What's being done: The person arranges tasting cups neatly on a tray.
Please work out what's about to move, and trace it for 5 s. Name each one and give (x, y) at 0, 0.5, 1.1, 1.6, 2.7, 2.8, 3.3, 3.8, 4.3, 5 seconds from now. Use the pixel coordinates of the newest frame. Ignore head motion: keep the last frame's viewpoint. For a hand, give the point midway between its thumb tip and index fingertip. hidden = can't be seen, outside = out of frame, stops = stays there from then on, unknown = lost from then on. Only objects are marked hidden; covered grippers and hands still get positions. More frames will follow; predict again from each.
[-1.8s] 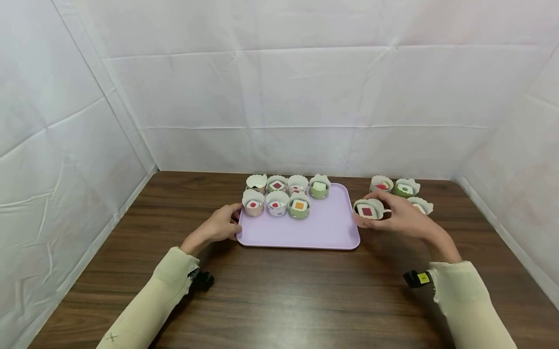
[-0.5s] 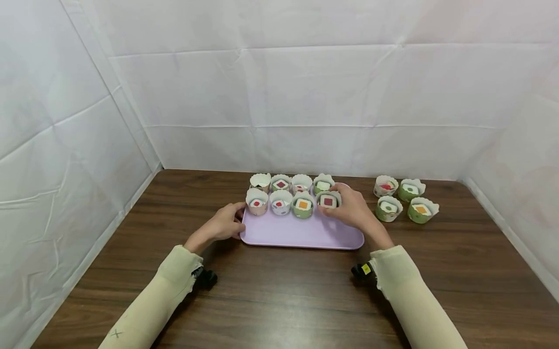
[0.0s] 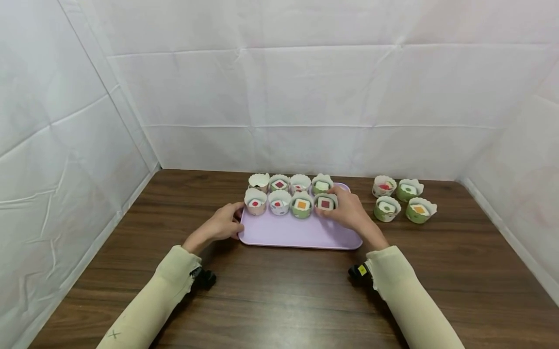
right hand: (324, 201) (326, 202) (325, 203) (324, 201) (386, 182) (397, 182) (415, 190) (418, 202) (417, 205) (420, 206)

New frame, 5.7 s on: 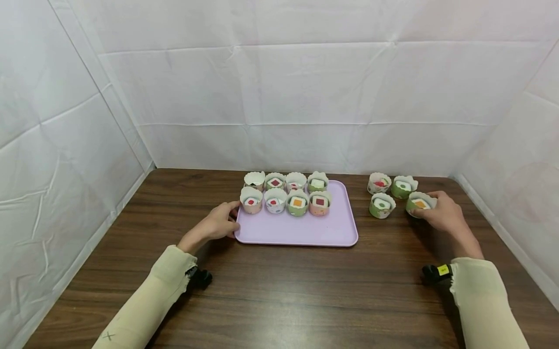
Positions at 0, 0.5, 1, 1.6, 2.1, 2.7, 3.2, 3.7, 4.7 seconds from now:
green paper cup with orange-square sushi: (420, 205) (416, 199) (408, 196) (404, 192) (387, 190) (346, 192) (313, 199) (287, 205) (254, 221)
right hand: (420, 201) (414, 195) (405, 193) (401, 188) (384, 186) (344, 190) (312, 196) (287, 202) (257, 217)

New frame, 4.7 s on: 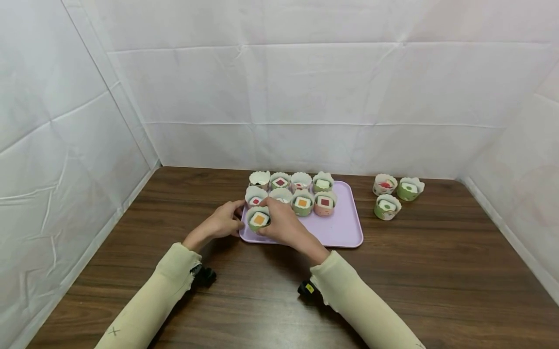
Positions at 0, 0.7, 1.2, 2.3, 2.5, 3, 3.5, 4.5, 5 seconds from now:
right hand: (262, 217) (261, 219) (264, 218) (296, 200) (306, 197) (321, 196) (349, 187) (387, 193) (382, 199)

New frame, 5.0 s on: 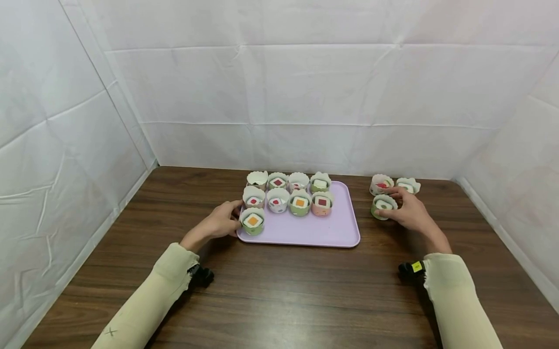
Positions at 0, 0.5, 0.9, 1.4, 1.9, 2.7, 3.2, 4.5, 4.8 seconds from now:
green paper cup with green-dot sushi: (383, 207) (384, 207) (384, 206) (385, 206) (384, 201) (357, 195) (333, 197) (283, 214) (281, 217)
right hand: (378, 199) (378, 202) (378, 203) (379, 203) (378, 198) (352, 194) (329, 195) (282, 214) (280, 217)

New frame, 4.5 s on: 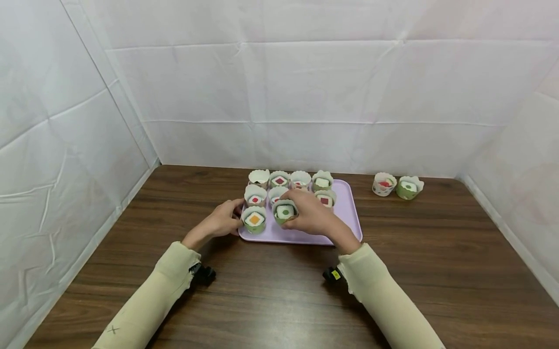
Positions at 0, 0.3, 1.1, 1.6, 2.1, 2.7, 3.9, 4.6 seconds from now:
right hand: (284, 213) (282, 215) (281, 215) (282, 213) (283, 214) (287, 214) (397, 171) (406, 190)

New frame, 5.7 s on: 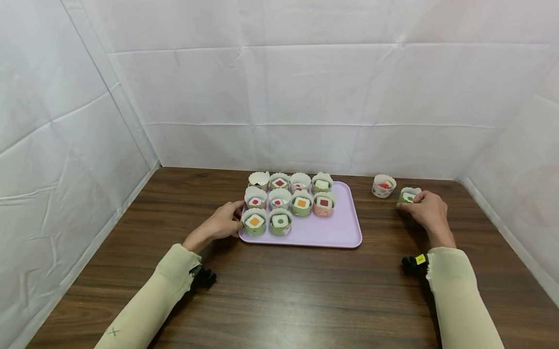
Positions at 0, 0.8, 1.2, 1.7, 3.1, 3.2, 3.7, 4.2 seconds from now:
green paper cup with green-dot sushi: (410, 198) (408, 199) (410, 199) (413, 198) (379, 182) (376, 183) (351, 192) (329, 202)
right hand: (406, 202) (410, 198) (414, 193) (414, 193) (378, 181) (374, 182) (349, 193) (329, 200)

